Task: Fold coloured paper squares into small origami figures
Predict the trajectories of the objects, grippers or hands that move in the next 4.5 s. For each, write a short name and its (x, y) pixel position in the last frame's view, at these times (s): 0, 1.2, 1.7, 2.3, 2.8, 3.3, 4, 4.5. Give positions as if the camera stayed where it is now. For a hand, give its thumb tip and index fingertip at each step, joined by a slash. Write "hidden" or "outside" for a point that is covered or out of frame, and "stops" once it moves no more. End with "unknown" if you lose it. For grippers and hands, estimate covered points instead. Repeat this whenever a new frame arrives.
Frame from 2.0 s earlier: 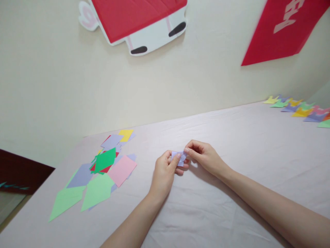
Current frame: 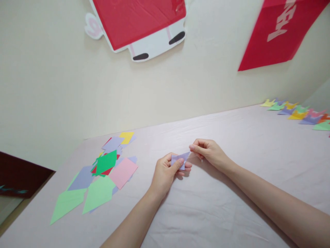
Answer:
lavender folded origami paper: (180, 161) (182, 174) (179, 171) (182, 172) (183, 171) (181, 171) (179, 168) (181, 170)
left hand: (187, 157)/(185, 161) (172, 179)/(187, 172) (177, 178)/(180, 180) (178, 169)/(180, 171) (179, 166)/(181, 168) (178, 164)/(182, 168) (181, 166)/(182, 166) (180, 160)/(182, 166)
right hand: (189, 146)/(196, 153) (186, 176)/(183, 172) (186, 168)/(184, 172) (187, 163)/(184, 167) (185, 163)/(184, 167) (182, 167)/(182, 167) stops

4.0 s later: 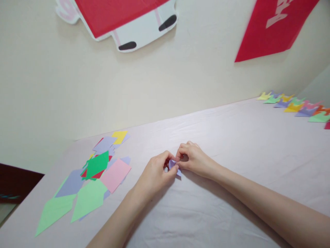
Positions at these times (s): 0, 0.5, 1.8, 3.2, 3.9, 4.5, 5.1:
lavender folded origami paper: (174, 167) (176, 170) (177, 157) (178, 158) (178, 157) (177, 161) (177, 164)
left hand: (176, 165)/(177, 165) (175, 160)/(177, 165) (185, 162)/(188, 157) (179, 153)/(181, 163) (179, 153)/(182, 163) (188, 181)/(180, 159) (192, 197)/(176, 169)
right hand: (176, 164)/(177, 164) (176, 164)/(177, 164) (178, 156)/(174, 154) (180, 150)/(184, 157) (180, 148)/(184, 156) (180, 155)/(183, 160) (181, 156)/(182, 160)

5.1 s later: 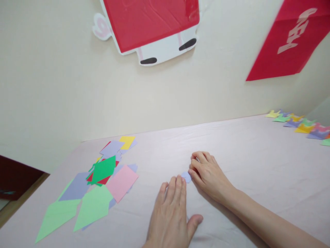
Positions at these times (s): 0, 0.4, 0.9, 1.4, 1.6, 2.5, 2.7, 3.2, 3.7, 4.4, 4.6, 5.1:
lavender folded origami paper: (186, 177) (185, 178) (181, 177) (187, 176) (189, 176) (186, 178) (188, 176) (188, 178) (187, 175) (185, 165) stops
left hand: (202, 215)/(185, 182) (189, 214)/(175, 184) (206, 218)/(189, 179) (203, 218)/(188, 180) (202, 218)/(189, 180) (188, 182)/(187, 177) (187, 179)/(188, 176) (184, 176)/(185, 180) (185, 172)/(185, 175) (186, 168)/(187, 171) stops
right hand: (190, 169)/(191, 173) (190, 168)/(191, 172) (188, 170)/(186, 161) (196, 168)/(186, 156) (206, 164)/(196, 154) (192, 178)/(190, 181) (193, 176)/(191, 177) (193, 173)/(193, 178) (188, 169)/(189, 174) (189, 166)/(189, 168) (189, 165)/(189, 162) (189, 165)/(190, 168)

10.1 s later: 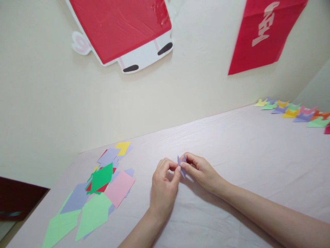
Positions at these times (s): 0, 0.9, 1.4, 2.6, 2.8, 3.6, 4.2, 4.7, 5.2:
lavender folded origami paper: (181, 166) (179, 165) (182, 158) (180, 161) (181, 160) (187, 164) (184, 159) stops
left hand: (179, 167)/(179, 173) (180, 164)/(179, 171) (185, 163)/(188, 168) (182, 163)/(175, 159) (182, 162)/(180, 162) (184, 164)/(185, 170) (183, 163)/(182, 167) (180, 161)/(179, 163) (181, 163)/(181, 165)
right hand: (180, 163)/(184, 170) (180, 162)/(183, 166) (183, 157)/(186, 161) (182, 160)/(182, 160) (182, 159)/(184, 161) (186, 154)/(188, 157) (182, 160)/(185, 162) (182, 160)/(182, 161) (182, 160)/(182, 163)

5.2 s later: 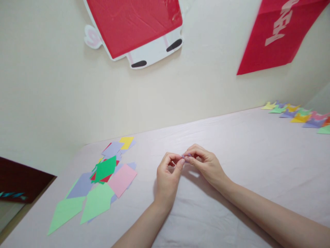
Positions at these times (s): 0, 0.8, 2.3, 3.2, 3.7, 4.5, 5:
left hand: (183, 159)/(183, 161) (183, 157)/(183, 163) (184, 159)/(184, 165) (177, 155)/(177, 157) (180, 155)/(176, 163) (184, 158)/(182, 163) (182, 157)/(180, 162)
right hand: (185, 157)/(184, 160) (185, 158)/(182, 160) (184, 158)/(186, 160) (184, 153)/(188, 162) (186, 153)/(184, 149) (184, 156)/(189, 157) (184, 157)/(185, 156)

